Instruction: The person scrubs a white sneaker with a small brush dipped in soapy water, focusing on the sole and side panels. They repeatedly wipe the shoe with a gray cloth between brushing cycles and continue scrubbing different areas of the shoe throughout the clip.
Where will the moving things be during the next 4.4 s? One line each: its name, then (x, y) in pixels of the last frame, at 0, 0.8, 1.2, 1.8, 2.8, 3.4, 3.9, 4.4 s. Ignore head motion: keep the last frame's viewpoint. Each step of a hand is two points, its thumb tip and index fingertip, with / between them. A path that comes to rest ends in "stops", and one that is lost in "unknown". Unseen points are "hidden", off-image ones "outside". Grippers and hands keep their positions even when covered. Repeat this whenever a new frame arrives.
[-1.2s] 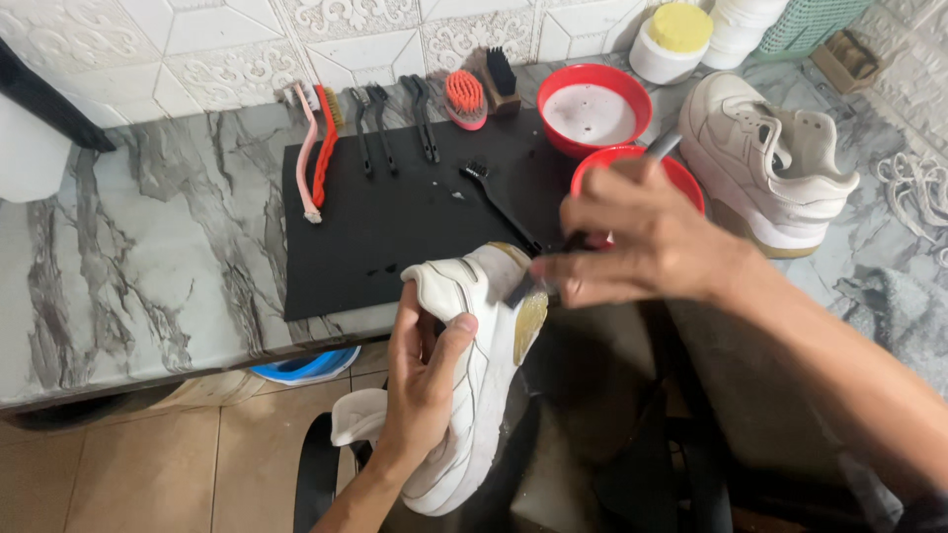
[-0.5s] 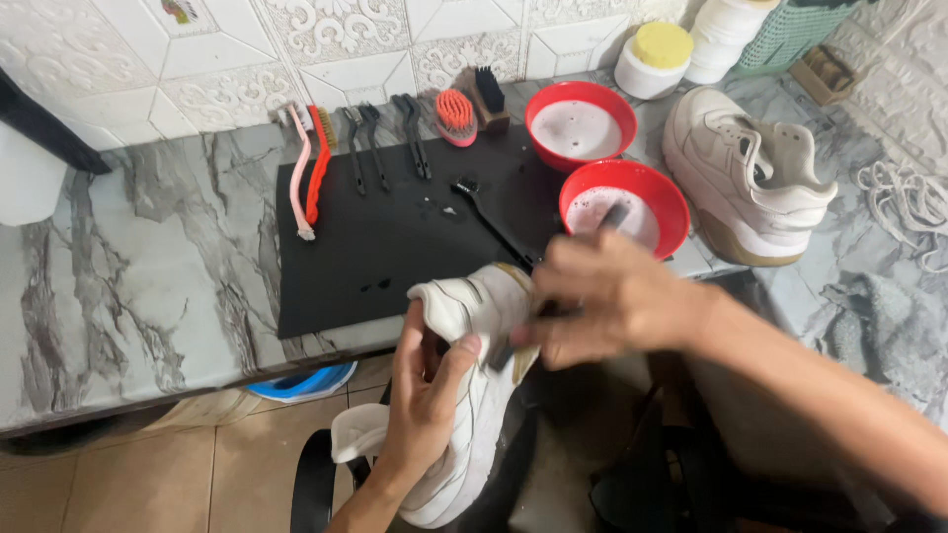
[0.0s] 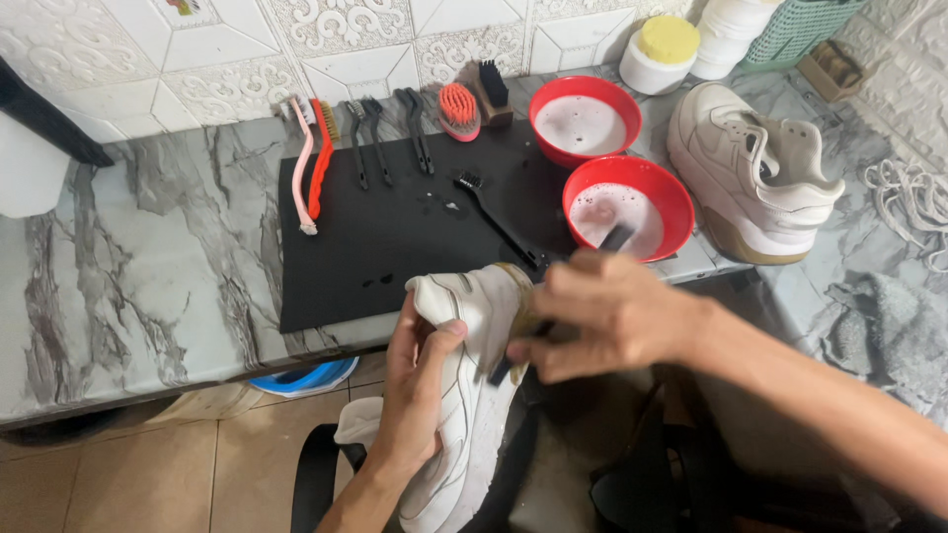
white sneaker: (465, 388) (472, 386) (472, 390) (484, 391) (416, 364) (417, 345) (456, 352) (400, 355)
black brush with brass bristles: (554, 311) (598, 256) (580, 317) (618, 229) (513, 187) (472, 242) stops
gray cloth: (886, 335) (886, 335) (886, 335) (886, 335) (886, 335) (886, 335) (834, 334) (467, 408)
left hand: (457, 333)/(455, 291) (468, 341)/(462, 299) (476, 354)/(470, 311) (479, 361)/(471, 303) (389, 338)/(374, 288) (397, 341)/(376, 289) (452, 356)/(420, 305) (402, 370)/(348, 324)
right hand: (512, 361)/(544, 358) (572, 328)/(561, 296) (542, 356)/(555, 366) (582, 269)/(580, 272) (527, 208)/(482, 175) (773, 253)/(792, 229) (861, 340)/(869, 313) (510, 433)/(469, 397)

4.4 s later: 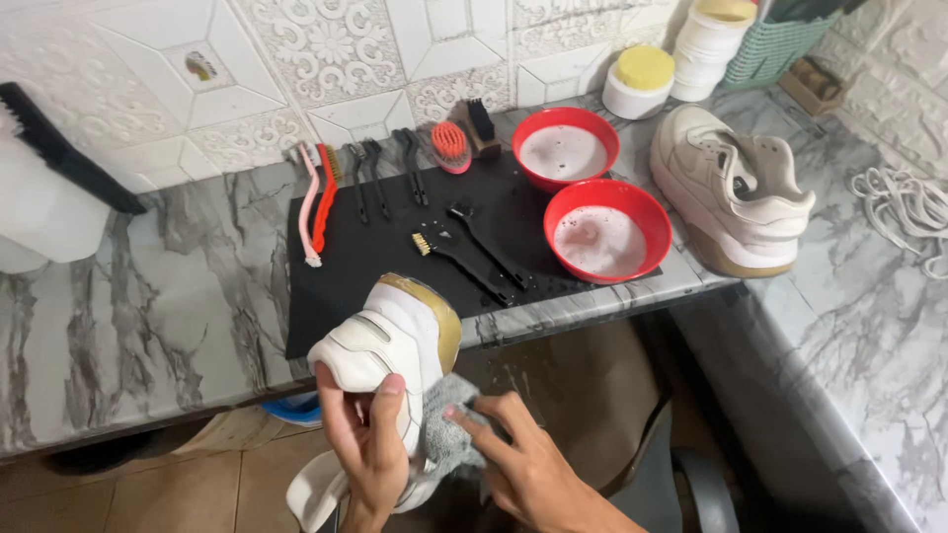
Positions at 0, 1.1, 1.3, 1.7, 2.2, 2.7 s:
white sneaker: (391, 378) (439, 403) (443, 404) (448, 392) (397, 391) (441, 416)
gray cloth: (450, 426) (572, 330) (596, 325) (571, 352) (539, 385) (520, 388)
left hand: (392, 392)/(344, 349) (438, 452)/(429, 400) (437, 451)/(429, 406) (458, 444)/(430, 428) (390, 423)/(367, 388) (455, 461)/(437, 430)
right hand: (497, 451)/(453, 415) (598, 333)/(573, 317) (626, 334)/(607, 301) (587, 401)/(580, 365) (559, 396)/(543, 377) (536, 388)/(525, 343)

